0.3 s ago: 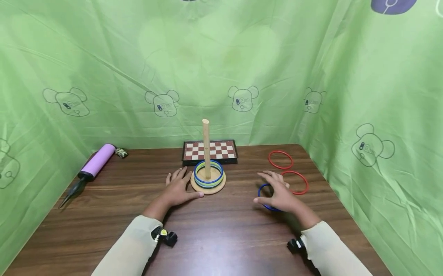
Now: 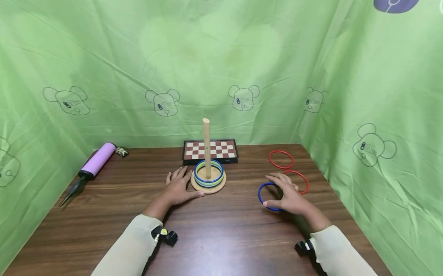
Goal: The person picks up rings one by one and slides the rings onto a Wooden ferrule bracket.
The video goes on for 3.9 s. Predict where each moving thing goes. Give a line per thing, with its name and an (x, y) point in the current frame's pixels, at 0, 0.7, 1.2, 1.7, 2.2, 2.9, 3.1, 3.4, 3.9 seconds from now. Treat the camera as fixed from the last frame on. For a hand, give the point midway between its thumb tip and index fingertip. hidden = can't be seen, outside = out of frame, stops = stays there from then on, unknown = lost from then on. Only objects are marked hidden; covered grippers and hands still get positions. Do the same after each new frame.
blue plastic ring: (273, 197) (274, 197) (274, 196) (271, 196) (270, 189) (265, 177) (264, 174) (258, 167) (251, 156)
right hand: (264, 191) (273, 200) (273, 200) (271, 199) (269, 193) (262, 181) (259, 176) (254, 169) (248, 156)

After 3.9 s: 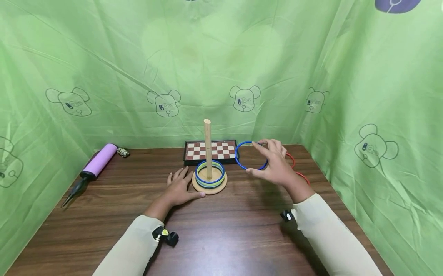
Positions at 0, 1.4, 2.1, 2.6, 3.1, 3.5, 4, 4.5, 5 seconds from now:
blue plastic ring: (252, 156) (213, 128) (211, 150) (210, 164) (210, 168) stops
right hand: (249, 157) (209, 128) (208, 149) (208, 164) (207, 168) stops

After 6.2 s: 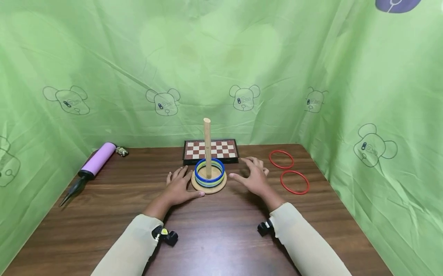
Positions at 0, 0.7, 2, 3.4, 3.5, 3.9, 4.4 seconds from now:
red plastic ring: (295, 182) (295, 182) (295, 182) (293, 182) (294, 182) (288, 173) (274, 166)
right hand: (234, 166) (261, 174) (292, 181) (292, 182) (292, 181) (286, 174) (272, 167)

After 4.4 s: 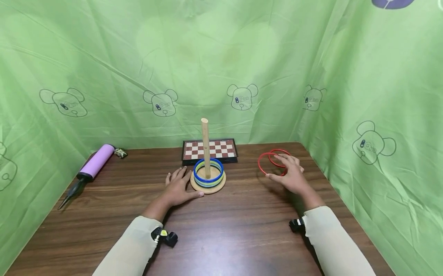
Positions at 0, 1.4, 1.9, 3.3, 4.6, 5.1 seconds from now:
red plastic ring: (273, 165) (238, 127) (217, 123) (209, 153) (208, 168) (207, 168)
right hand: (271, 166) (234, 128) (213, 124) (205, 154) (204, 168) (204, 169)

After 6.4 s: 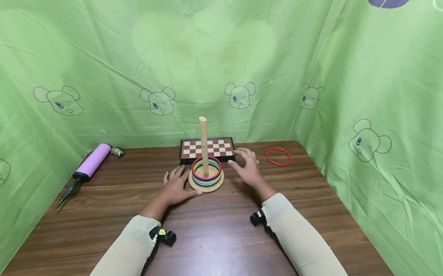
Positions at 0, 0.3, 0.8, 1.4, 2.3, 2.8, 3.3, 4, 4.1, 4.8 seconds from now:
red plastic ring: (278, 156) (278, 156) (278, 156) (279, 157) (279, 157) (277, 157) (273, 156) (264, 152) (262, 151) (253, 144)
right hand: (230, 157) (244, 156) (259, 154) (274, 155) (274, 156) (274, 155) (269, 153) (258, 150) (256, 149) (247, 143)

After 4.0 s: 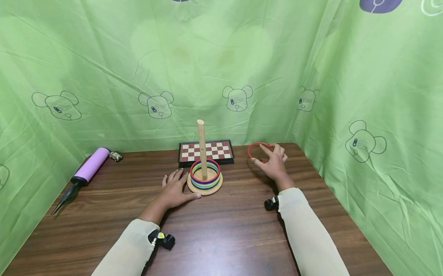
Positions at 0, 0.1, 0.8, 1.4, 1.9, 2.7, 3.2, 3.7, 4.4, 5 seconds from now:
red plastic ring: (262, 153) (260, 153) (251, 146) (235, 137) (229, 127) (209, 123) (206, 138) (204, 149) (203, 163) (204, 168)
right hand: (256, 152) (254, 151) (245, 145) (229, 136) (222, 126) (202, 123) (200, 137) (199, 148) (198, 164) (198, 169)

